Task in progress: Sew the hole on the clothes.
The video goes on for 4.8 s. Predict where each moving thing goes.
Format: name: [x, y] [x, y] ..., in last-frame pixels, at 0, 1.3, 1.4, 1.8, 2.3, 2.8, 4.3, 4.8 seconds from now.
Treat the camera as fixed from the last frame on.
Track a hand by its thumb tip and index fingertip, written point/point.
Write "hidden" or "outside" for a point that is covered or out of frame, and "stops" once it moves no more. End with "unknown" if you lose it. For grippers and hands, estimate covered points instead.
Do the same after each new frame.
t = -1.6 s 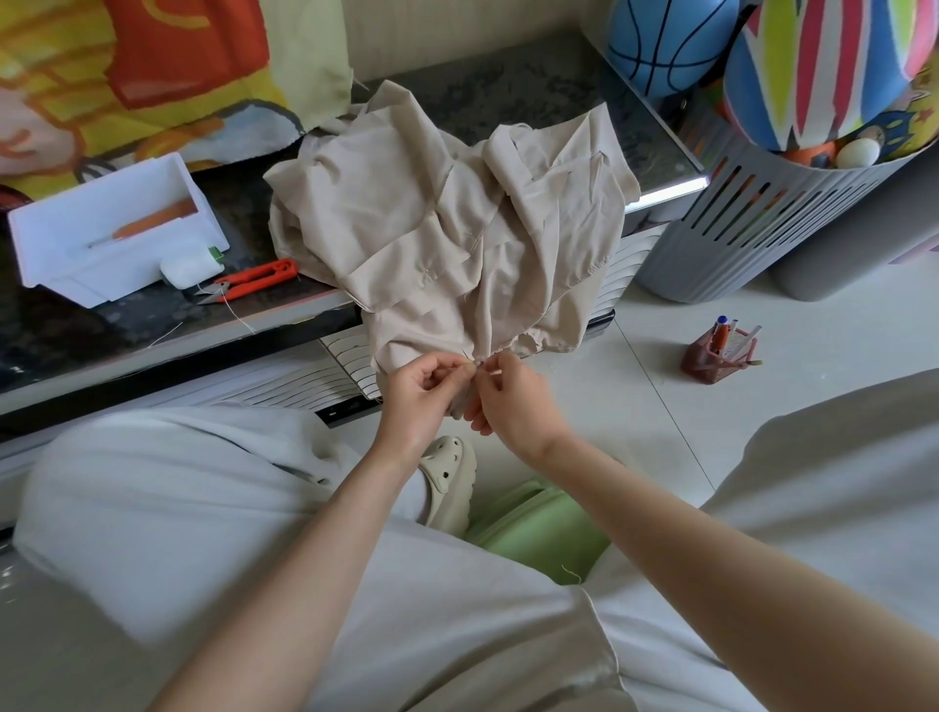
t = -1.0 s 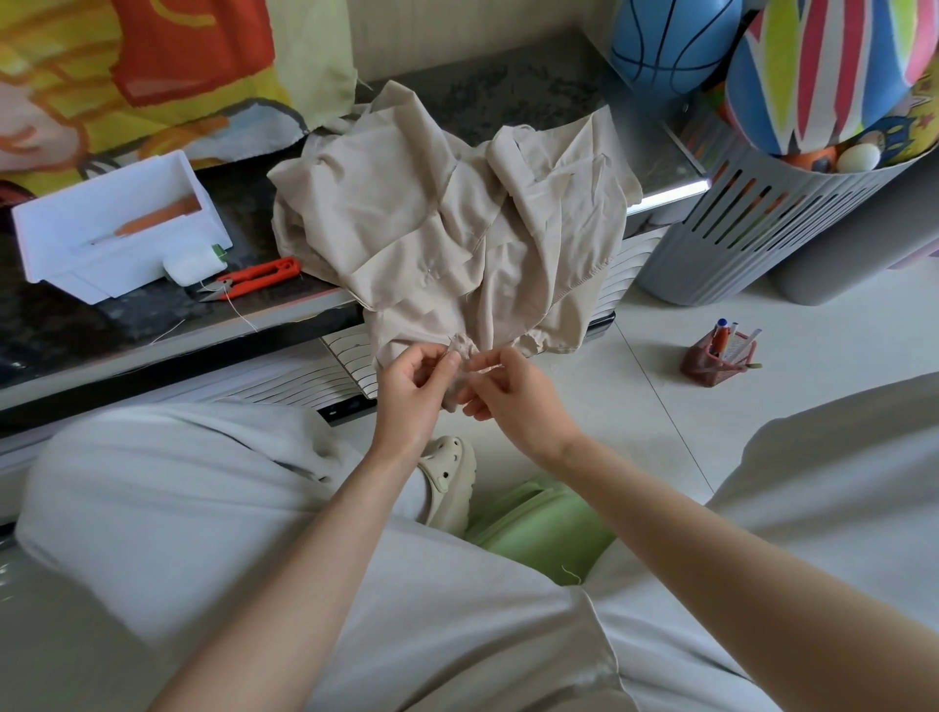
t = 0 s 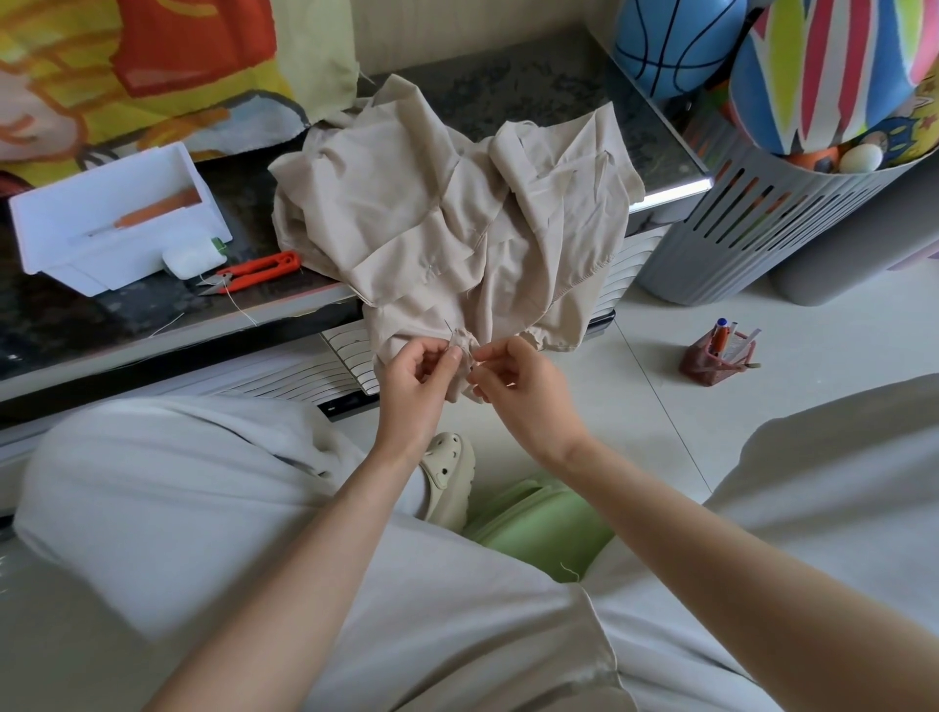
sewing needle with white thread: [456, 332] [460, 331] [458, 330] [482, 349] [543, 296] [526, 323] [483, 353] [481, 351]
left hand: [453, 350]/[454, 357] [466, 353]/[473, 359] [464, 353]/[469, 357] [479, 364]/[484, 368] [471, 362]/[478, 366] [468, 358]/[476, 361] [460, 350]/[477, 362] [463, 351]/[478, 363]
right hand: [473, 366]/[476, 359] [477, 370]/[477, 367] [481, 373]/[476, 370] [486, 346]/[479, 360] [539, 302]/[535, 307] [534, 322]/[514, 325] [493, 362]/[483, 372] [497, 374]/[481, 370]

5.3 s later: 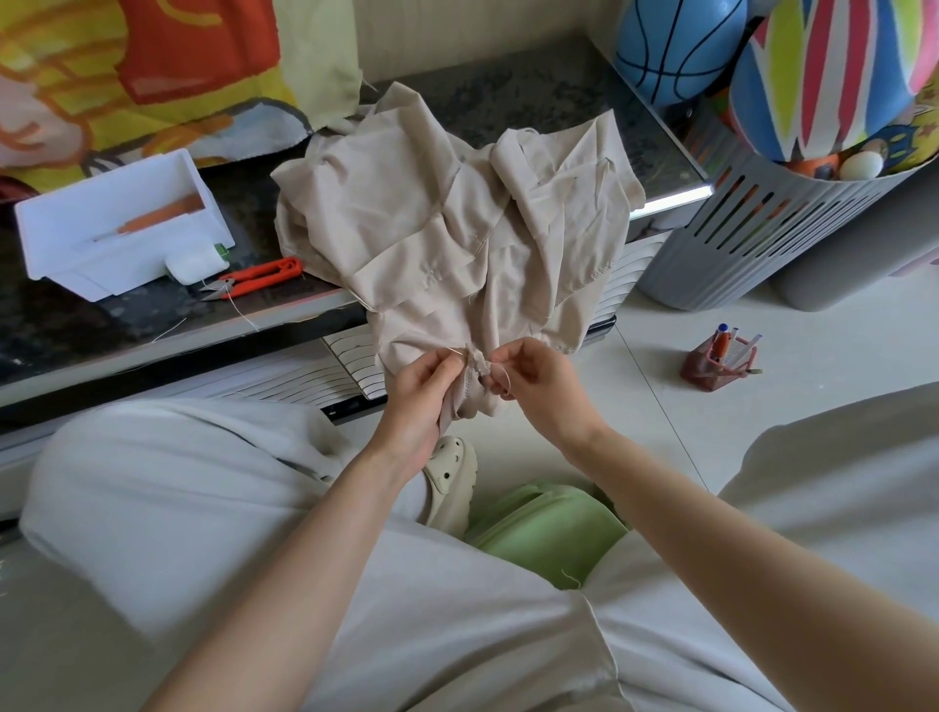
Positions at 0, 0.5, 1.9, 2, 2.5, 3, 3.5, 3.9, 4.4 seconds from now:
beige garment: [462, 239] [462, 240] [458, 242] [458, 248] [451, 224] [439, 186] [433, 200] stops
sewing needle with white thread: [472, 354] [454, 348] [518, 102] [521, 63] outside outside [362, 2] [351, 41] [349, 39]
left hand: [462, 358]/[479, 368] [454, 354]/[469, 358] [439, 267]/[454, 279] [433, 231]/[455, 233] [420, 101]/[447, 69] [371, 5]/[361, 21] [326, 46]/[357, 31] [341, 41]/[348, 7] [337, 37]/outside
right hand: [501, 369]/[491, 370] [498, 340]/[483, 337] [518, 136]/[514, 140] [520, 100]/[513, 98] outside outside [385, 49]/[355, 20] [380, 76]/[357, 63] [372, 79]/[349, 61]

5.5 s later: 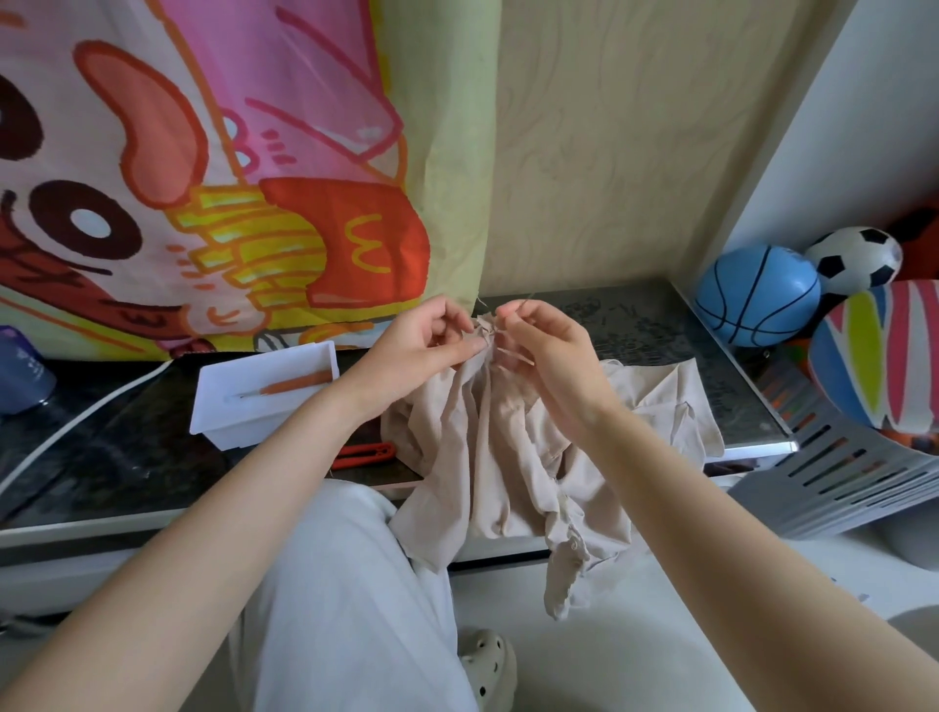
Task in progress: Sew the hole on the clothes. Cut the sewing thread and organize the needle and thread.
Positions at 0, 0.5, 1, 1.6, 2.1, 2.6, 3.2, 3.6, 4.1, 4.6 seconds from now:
beige garment: [531, 452] [531, 442] [539, 443] [541, 445] [542, 455] [548, 461] [525, 463] [510, 433] [507, 429] [513, 463]
sewing needle with white thread: [516, 305] [510, 292] [565, 239] [561, 251] [558, 298] [594, 299] [445, 384] [351, 416] [344, 403] [347, 397]
red thread snips: [359, 454] [359, 454] [359, 454] [359, 454] [359, 454] [359, 454] [359, 454] [359, 454] [341, 445] [392, 393]
left hand: [483, 340]/[475, 337] [479, 271]/[474, 291] [508, 264]/[495, 280] [496, 308]/[493, 319] [519, 383]/[516, 386] [483, 379]/[478, 391] [385, 400]/[389, 411] [339, 397]/[345, 404] [330, 388]/[339, 395] [335, 380]/[342, 384]
right hand: [503, 316]/[499, 320] [519, 289]/[507, 291] [553, 247]/[538, 252] [550, 261]/[536, 263] [552, 309]/[536, 308] [578, 311]/[565, 309] [455, 361]/[448, 366] [393, 415]/[390, 421] [392, 435]/[374, 426] [404, 389]/[403, 387]

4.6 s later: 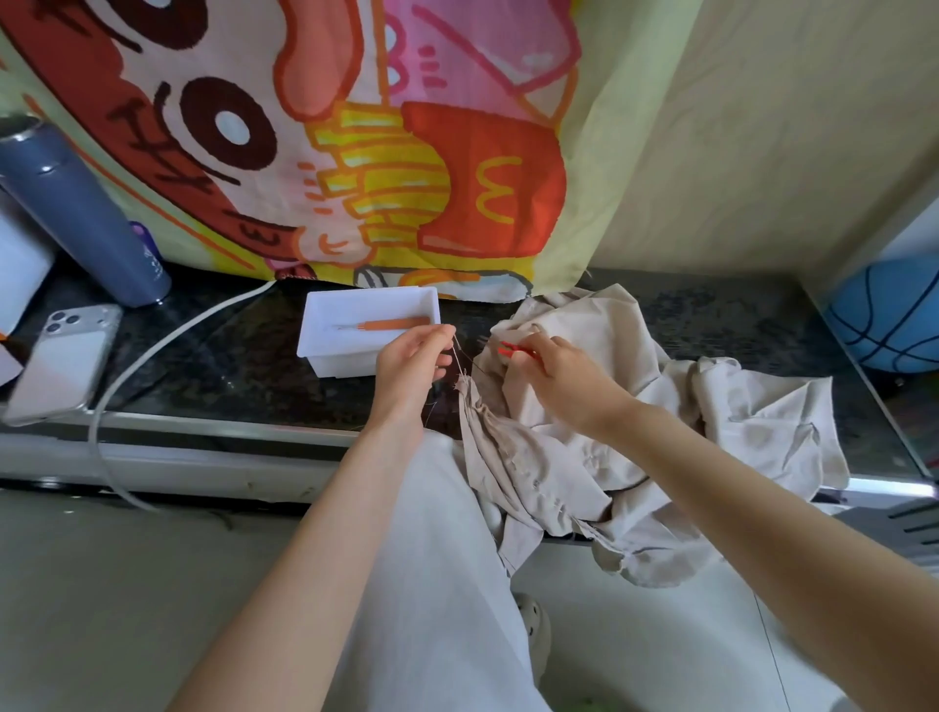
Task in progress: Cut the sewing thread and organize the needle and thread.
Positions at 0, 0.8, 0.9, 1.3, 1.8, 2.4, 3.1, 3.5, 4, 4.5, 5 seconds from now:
beige garment: [624, 448] [615, 446] [615, 448] [614, 450] [615, 450] [615, 450] [619, 448] [617, 448] [625, 457] [641, 431] [651, 407]
red thread snips: [512, 351] [490, 345] [486, 348] [484, 344] [480, 343] [476, 342] [486, 339] [482, 341] [501, 368] [573, 284] [564, 323]
right hand: [517, 350]/[510, 347] [485, 335]/[491, 356] [481, 337]/[492, 363] [483, 331]/[487, 347] [481, 326]/[488, 345] [478, 327]/[482, 346] [486, 325]/[496, 346] [480, 326]/[486, 341] [475, 384]/[503, 396] [556, 294]/[559, 306] [560, 332]/[556, 337]

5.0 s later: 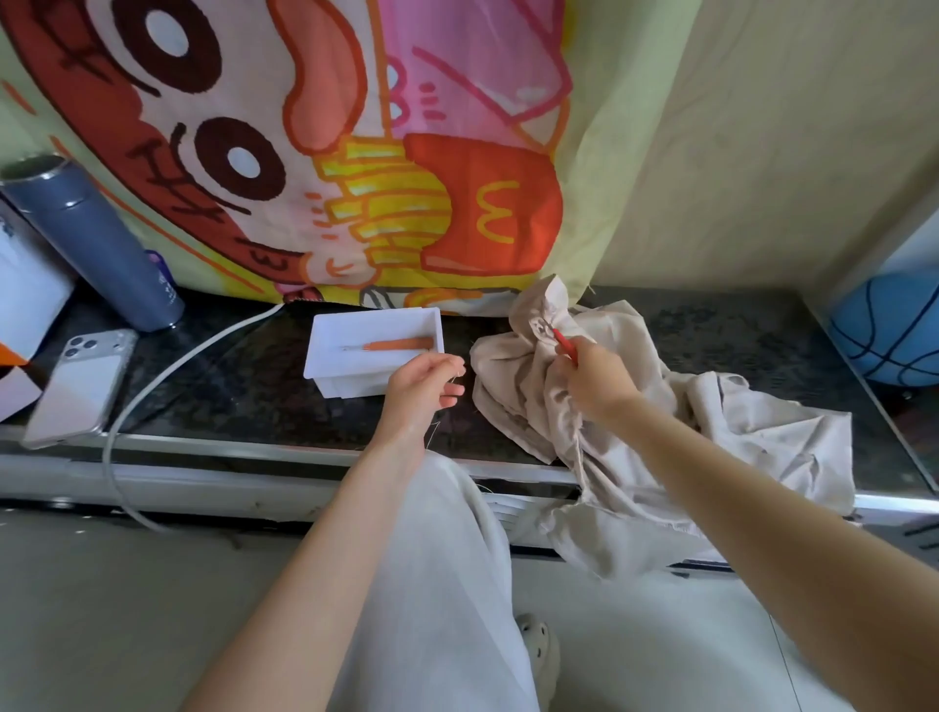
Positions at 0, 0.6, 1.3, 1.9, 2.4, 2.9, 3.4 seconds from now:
sewing needle with white thread: [456, 379] [483, 384] [495, 399] [502, 422] [502, 419] [484, 412] [483, 395]
red thread snips: [563, 344] [512, 371] [531, 364] [513, 383] [521, 379] [515, 382] [514, 362]
spool of white thread: hidden hidden [419, 398] [449, 392] [452, 379] [470, 390] [478, 377]
left hand: [458, 358]/[464, 363] [475, 370]/[481, 380] [421, 400]/[412, 376] [452, 402]/[434, 380] [458, 396]/[440, 370] [480, 410]/[465, 383] [486, 395]/[477, 364]
right hand: [561, 352]/[557, 356] [484, 384]/[504, 415] [500, 380]/[508, 390] [488, 403]/[490, 416] [492, 400]/[492, 409] [490, 398]/[484, 405] [484, 372]/[493, 390]

